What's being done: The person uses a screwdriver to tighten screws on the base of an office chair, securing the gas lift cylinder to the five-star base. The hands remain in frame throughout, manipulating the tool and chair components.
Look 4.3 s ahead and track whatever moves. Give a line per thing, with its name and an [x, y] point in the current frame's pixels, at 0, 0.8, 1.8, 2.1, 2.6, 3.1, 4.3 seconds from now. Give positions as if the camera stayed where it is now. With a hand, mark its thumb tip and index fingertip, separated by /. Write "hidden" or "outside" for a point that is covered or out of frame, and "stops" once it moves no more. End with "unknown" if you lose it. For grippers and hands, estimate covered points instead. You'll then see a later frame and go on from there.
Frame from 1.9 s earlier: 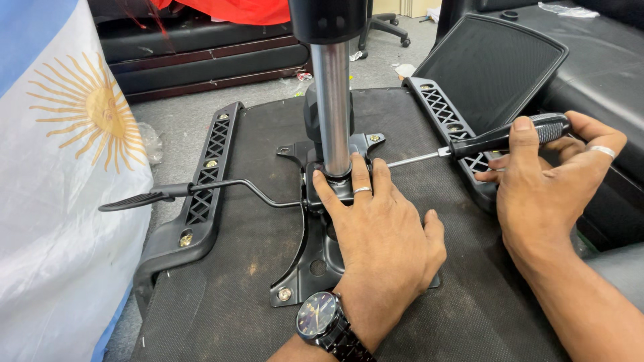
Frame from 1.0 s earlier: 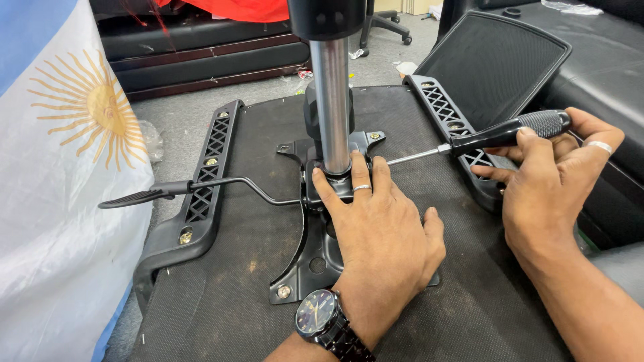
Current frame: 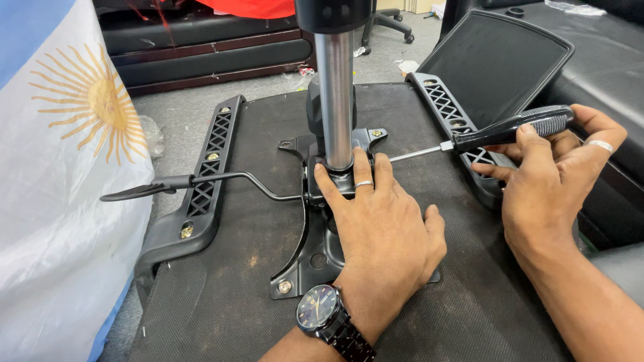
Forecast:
right hand: [531, 126]/[571, 115] [522, 112]/[570, 101] [524, 123]/[572, 107] [518, 126]/[571, 108] [512, 117]/[569, 95] [510, 120]/[569, 107] [524, 125]/[574, 109]

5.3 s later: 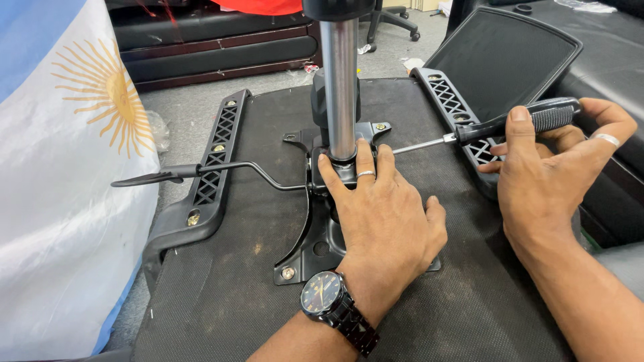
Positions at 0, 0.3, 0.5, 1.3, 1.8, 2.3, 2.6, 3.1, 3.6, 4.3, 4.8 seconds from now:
black-handled screwdriver: [484, 130] [482, 129] [483, 128] [482, 129] [481, 127] [483, 129] [481, 131] [484, 132] [489, 134] [465, 165] [412, 144]
left hand: [433, 202]/[386, 170] [432, 203]/[386, 172] [432, 202]/[387, 174] [432, 204]/[385, 173] [431, 203]/[388, 175] [434, 204]/[390, 183] [433, 205]/[389, 178] [433, 206]/[386, 175] [435, 207]/[387, 172] [357, 156]/[340, 138] [327, 158]/[319, 156]
right hand: [519, 112]/[575, 105] [521, 117]/[574, 104] [519, 116]/[578, 101] [521, 117]/[581, 104] [526, 118]/[577, 102] [519, 115]/[573, 102] [526, 118]/[570, 104] [528, 122]/[576, 105] [531, 123]/[583, 110] [407, 104]/[430, 104] [362, 61]/[353, 82]

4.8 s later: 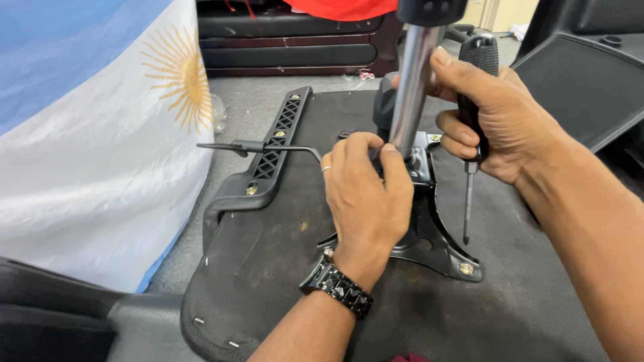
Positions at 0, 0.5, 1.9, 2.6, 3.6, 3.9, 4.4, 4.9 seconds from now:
black-handled screwdriver: [473, 141] [485, 149] [474, 161] [476, 150] [376, 42] [368, 53] stops
small brass screw: hidden hidden [337, 113] [350, 126] [351, 135] [351, 134] [350, 131] [350, 128]
left hand: [389, 147]/[381, 145] [195, 262]/[191, 257] [333, 117]/[331, 110] [344, 126]/[346, 97] [345, 138]/[343, 92] [348, 140]/[342, 91] [347, 137]/[342, 89] [345, 135]/[344, 88]
right hand: [440, 62]/[424, 81] [437, 81]/[424, 102] [404, 109]/[419, 115] [430, 108]/[417, 109] outside/[391, 21] [357, 12]/outside [347, 18]/[383, 3] [358, 12]/[383, 11]

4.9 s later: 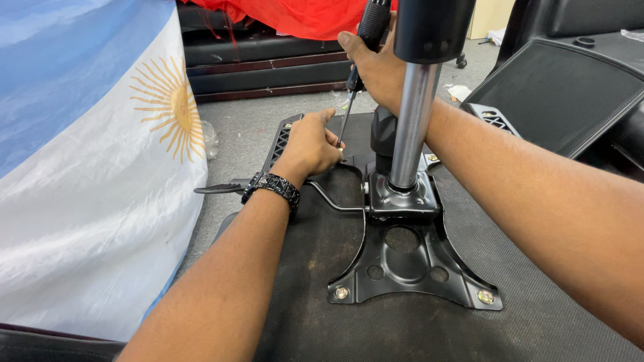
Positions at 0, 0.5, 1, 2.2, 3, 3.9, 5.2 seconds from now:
black-handled screwdriver: [356, 74] [355, 78] [351, 76] [353, 78] [347, 88] [341, 87] [373, 78]
small brass screw: [340, 148] [341, 151] [341, 153] [344, 154] hidden hidden [372, 157]
left hand: [335, 157]/[331, 109] [336, 160]/[332, 108] [338, 158]/[333, 108] [319, 153]/[323, 126] [339, 157]/[337, 155] [342, 159]/[335, 156] [360, 152]/[362, 150]
right hand: [340, 36]/[365, 33] [338, 43]/[362, 44] [347, 60]/[374, 20] [347, 59]/[376, 26] [338, 74]/[352, 11] [337, 58]/[341, 8] [371, 53]/outside

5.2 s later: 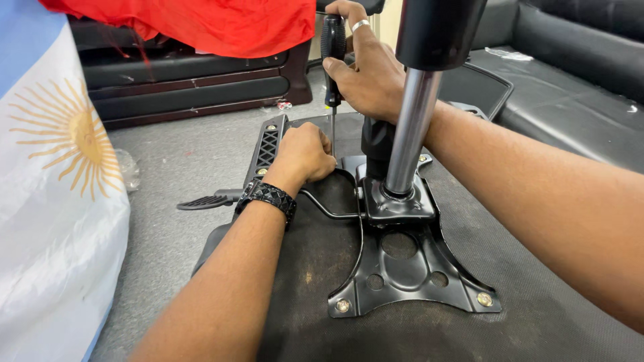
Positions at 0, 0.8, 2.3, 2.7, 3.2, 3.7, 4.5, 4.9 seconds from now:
black-handled screwdriver: [333, 88] [342, 96] [341, 105] [346, 104] [339, 103] stops
left hand: [323, 162]/[325, 160] [341, 170]/[339, 165] [329, 174]/[339, 168] [331, 174]/[340, 168] [331, 171]/[338, 167] [330, 170]/[335, 167] [328, 162]/[334, 163] [321, 162]/[330, 165]
right hand: [330, 64]/[334, 13] [336, 65]/[345, 24] [334, 66]/[347, 37] [343, 62]/[355, 33] [333, 66]/[344, 31] [334, 67]/[347, 32] [331, 64]/[340, 31] [331, 70]/[342, 34]

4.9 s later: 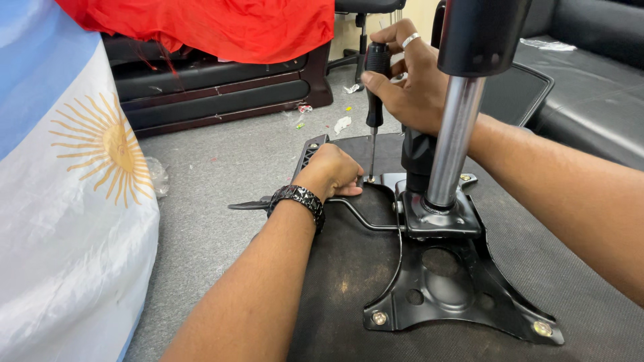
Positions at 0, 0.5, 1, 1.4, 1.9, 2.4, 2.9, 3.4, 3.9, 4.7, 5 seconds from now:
left hand: [351, 170]/[361, 172] [354, 166]/[364, 174] [367, 175]/[363, 177] [370, 182]/[365, 176] [371, 179]/[359, 183] [366, 180]/[359, 182] [367, 183]/[358, 183] [366, 183]/[358, 182] stops
right hand: [368, 77]/[381, 39] [370, 73]/[382, 38] [369, 76]/[376, 38] [363, 80]/[376, 37] [360, 88]/[377, 40] [359, 89]/[374, 40] [356, 90]/[377, 43] [364, 86]/[377, 43] [365, 82]/[377, 37] [362, 82]/[377, 42] [361, 86]/[376, 41]

